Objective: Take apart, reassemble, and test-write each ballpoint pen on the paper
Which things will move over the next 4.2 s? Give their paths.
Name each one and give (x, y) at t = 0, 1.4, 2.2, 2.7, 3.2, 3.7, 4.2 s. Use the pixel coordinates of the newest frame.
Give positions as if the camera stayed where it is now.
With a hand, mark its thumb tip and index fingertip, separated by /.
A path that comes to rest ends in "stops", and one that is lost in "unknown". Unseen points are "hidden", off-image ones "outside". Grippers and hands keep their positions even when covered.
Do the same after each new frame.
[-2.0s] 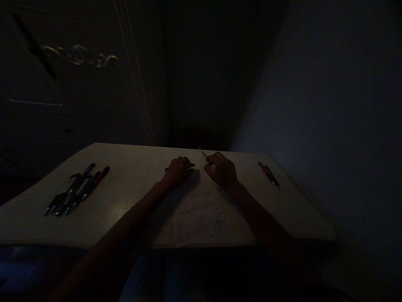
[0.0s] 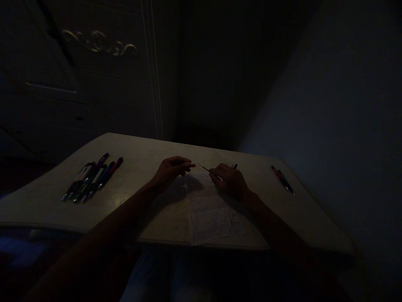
thin ink refill: (208, 170) (205, 170) (207, 168) (204, 160) (199, 159) (199, 162) (201, 166)
left hand: (193, 164)/(190, 165) (199, 170)/(196, 168) (195, 170)/(196, 170) (187, 164)/(188, 163) (183, 163)/(183, 162) (184, 165)/(184, 165) (184, 165)/(184, 166)
right hand: (211, 175)/(208, 174) (214, 174)/(210, 171) (215, 167)/(213, 157) (225, 163)/(223, 162) (222, 174)/(218, 174) (219, 169)/(219, 170) (219, 169)/(218, 170)

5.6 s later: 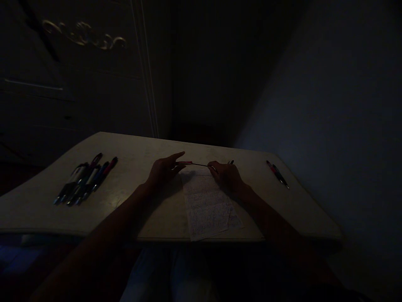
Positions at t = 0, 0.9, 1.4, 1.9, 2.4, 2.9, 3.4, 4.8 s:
red pen barrel: (182, 164) (177, 153) (180, 160) (183, 162) (189, 165) (189, 166) (190, 166) (190, 169)
thin ink refill: (199, 165) (211, 156) (207, 162) (206, 164) stops
left hand: (183, 165)/(183, 153) (178, 154)/(175, 156) (178, 160)/(175, 160) (181, 161)/(177, 161) (185, 164)/(184, 165) (186, 166)/(186, 168) (186, 163)/(186, 168) (187, 172)/(188, 171)
right hand: (210, 168)/(208, 166) (221, 160)/(219, 159) (218, 165)/(217, 165) (217, 166)/(215, 166) (213, 169)/(212, 168) (214, 170)/(213, 171) (215, 170)/(212, 171) (215, 166)/(211, 161)

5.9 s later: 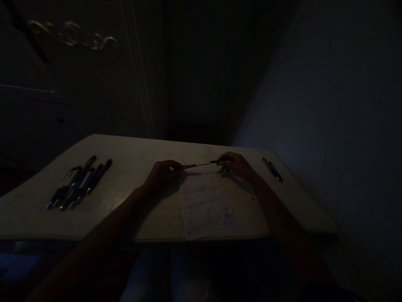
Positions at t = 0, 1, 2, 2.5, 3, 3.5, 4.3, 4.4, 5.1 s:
thin ink refill: (202, 164) (201, 166) hidden hidden hidden hidden (193, 167) (192, 168) hidden
black pen grip section: (217, 162) (209, 165) (206, 168) (205, 168) (205, 163) (205, 163) (203, 166) (203, 167) (196, 171)
left hand: (181, 170)/(183, 169) (183, 172)/(185, 171) (185, 174)/(187, 172) (185, 173)/(187, 171) (187, 170)/(183, 154) (186, 170)/(183, 155) (184, 171)/(187, 168) (184, 172)/(188, 169) (187, 175)/(189, 173)
right hand: (219, 163)/(219, 161) (213, 167)/(214, 163) (209, 169)/(210, 166) (208, 169)/(209, 167) (209, 164)/(209, 163) (210, 164)/(209, 163) (207, 167)/(208, 165) (206, 168)/(207, 166) (200, 172)/(202, 170)

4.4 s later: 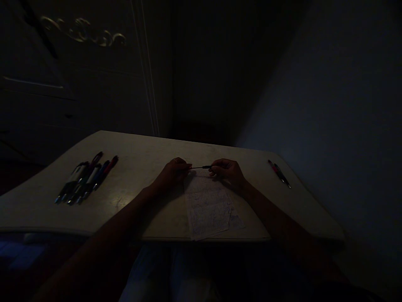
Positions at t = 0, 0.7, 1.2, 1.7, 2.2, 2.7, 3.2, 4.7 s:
left hand: (189, 171)/(193, 168) (191, 175)/(194, 173) (191, 172)/(192, 173) (191, 171)/(195, 168) (193, 169)/(192, 170) (191, 171)/(192, 161) (190, 164)/(188, 166) (188, 161)/(187, 168)
right hand: (211, 168)/(212, 166) (205, 172)/(207, 170) (204, 170)/(206, 171) (206, 168)/(208, 170) (206, 168)/(207, 169) (207, 167)/(208, 168) (209, 165)/(210, 166) (211, 165)/(211, 165)

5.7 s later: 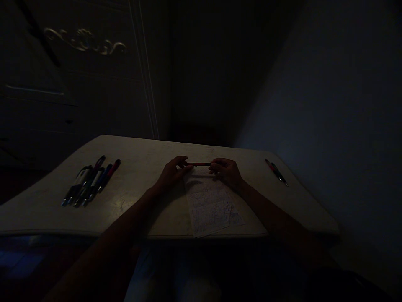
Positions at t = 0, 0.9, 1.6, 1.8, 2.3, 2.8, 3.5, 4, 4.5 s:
small metal pen tip: hidden hidden (229, 161) (229, 161) (215, 166) stops
right hand: (211, 164)/(211, 166) (209, 168)/(209, 167) (229, 162)/(225, 161) (227, 162)/(224, 162) (216, 166)/(215, 164) (216, 167)/(215, 165) (215, 166)/(215, 164) stops

